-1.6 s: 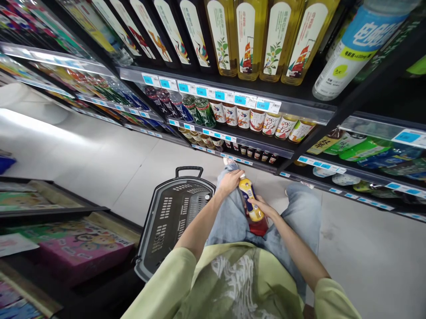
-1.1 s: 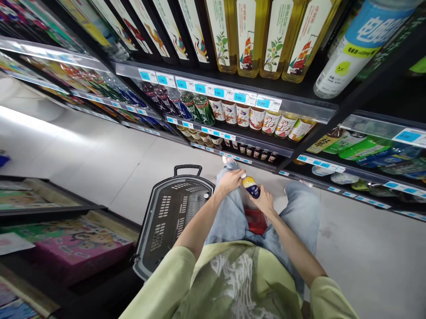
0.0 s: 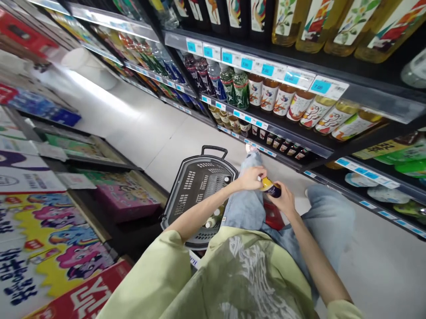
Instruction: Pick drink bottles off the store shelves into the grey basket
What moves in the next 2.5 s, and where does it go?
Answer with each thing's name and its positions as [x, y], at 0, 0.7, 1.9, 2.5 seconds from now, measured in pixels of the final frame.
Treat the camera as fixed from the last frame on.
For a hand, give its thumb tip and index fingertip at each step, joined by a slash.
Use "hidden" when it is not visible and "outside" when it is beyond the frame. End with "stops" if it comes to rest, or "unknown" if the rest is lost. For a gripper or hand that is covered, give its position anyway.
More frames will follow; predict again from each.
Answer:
yellow tea bottle with navy label and white cap: [271, 188] [192, 193] [196, 213] [191, 216]
left hand: [259, 184]/[260, 180] [192, 194]/[191, 194] [194, 219]/[194, 214] [257, 167]/[250, 155]
right hand: [268, 192]/[273, 183] [297, 189]/[299, 188] [290, 198]/[294, 199] [295, 190]/[295, 192]

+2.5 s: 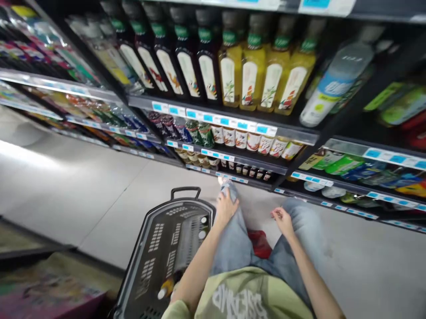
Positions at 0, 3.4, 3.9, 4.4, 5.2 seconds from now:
yellow tea bottle with navy label and white cap: hidden hidden [286, 206] [273, 209] [272, 205]

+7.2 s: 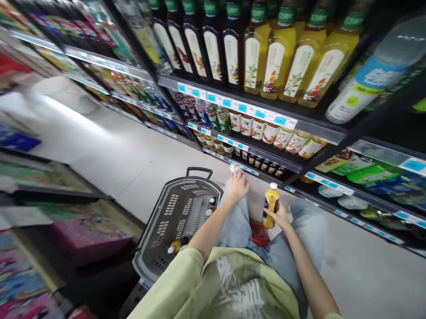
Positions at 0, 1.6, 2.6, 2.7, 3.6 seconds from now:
yellow tea bottle with navy label and white cap: [271, 206] [182, 218] hidden hidden [182, 225]
left hand: [247, 182]/[246, 179] [182, 217]/[183, 218] unknown
right hand: [265, 209]/[269, 201] [278, 206]/[279, 205] [271, 210]/[273, 211] [271, 210]/[273, 212] [271, 209]/[270, 206]

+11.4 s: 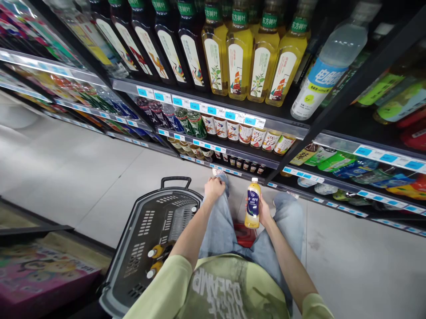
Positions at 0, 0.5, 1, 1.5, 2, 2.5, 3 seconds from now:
yellow tea bottle with navy label and white cap: [253, 204] [254, 204] [256, 204] [259, 203] [259, 203] [255, 202] [245, 211]
left hand: [222, 182]/[221, 182] [222, 182]/[221, 182] [222, 182]/[221, 182] [222, 182]/[221, 182] [222, 182]/[221, 182] [222, 182]/[221, 182] [238, 204]/[237, 202]
right hand: [258, 192]/[250, 196] [250, 197]/[253, 198] [258, 193]/[252, 196] [262, 192]/[257, 195] [265, 191]/[253, 193] [260, 191]/[253, 194] [243, 216]/[243, 202]

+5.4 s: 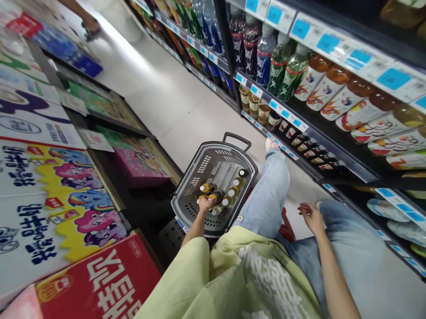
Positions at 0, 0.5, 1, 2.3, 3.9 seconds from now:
left hand: [213, 199]/[210, 199] [213, 196]/[209, 194] [210, 192]/[207, 190] [283, 163]/[280, 160] [281, 159]/[280, 154]
right hand: [301, 208]/[300, 206] [299, 209]/[299, 207] [295, 209]/[293, 207] [297, 199]/[296, 194] unknown

